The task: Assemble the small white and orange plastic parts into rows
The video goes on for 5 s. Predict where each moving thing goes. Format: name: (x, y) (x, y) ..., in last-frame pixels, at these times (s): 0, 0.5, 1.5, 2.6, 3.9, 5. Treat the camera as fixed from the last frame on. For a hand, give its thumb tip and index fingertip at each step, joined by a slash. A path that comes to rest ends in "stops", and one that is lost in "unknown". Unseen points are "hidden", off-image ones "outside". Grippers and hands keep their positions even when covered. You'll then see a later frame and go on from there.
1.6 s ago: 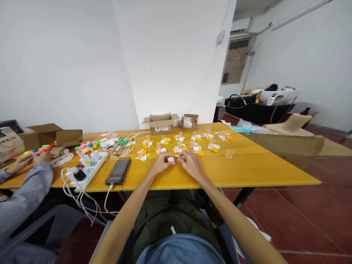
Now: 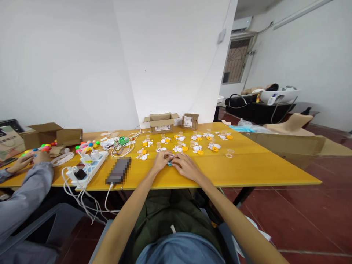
teal round plastic part: (170, 164) (171, 164) (172, 162) (171, 162) (172, 160) (174, 157)
left hand: (172, 158)/(175, 158) (172, 158)/(175, 158) (172, 166)/(174, 163) (171, 165)/(173, 164) (173, 163)/(175, 161) (171, 160)/(172, 159)
right hand: (172, 163)/(169, 166) (173, 163)/(171, 166) (174, 163)/(173, 165) (174, 162)/(174, 165) (174, 160)/(173, 163) (178, 158)/(178, 160)

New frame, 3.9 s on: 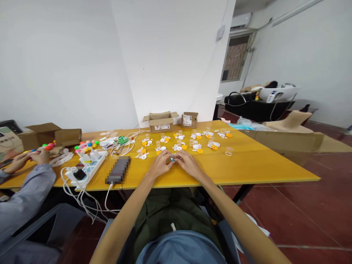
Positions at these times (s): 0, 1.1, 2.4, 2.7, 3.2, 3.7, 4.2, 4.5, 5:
teal round plastic part: (172, 159) (173, 156) (174, 157) (175, 157) (175, 157) (185, 155) (188, 160) (188, 160) hidden
left hand: (173, 161)/(175, 160) (171, 159)/(172, 158) (172, 160)/(171, 160) (171, 161)/(173, 161) (172, 160)/(174, 161) (176, 163)/(175, 157) (176, 160)/(178, 152) (174, 160)/(179, 156) (174, 161)/(179, 152)
right hand: (174, 159)/(173, 161) (178, 157)/(177, 159) (177, 157)/(174, 158) (175, 159)/(173, 159) (177, 157)/(174, 158) (185, 154)/(183, 154) (189, 153)/(184, 152) (184, 156)/(178, 155) (182, 157)/(175, 154)

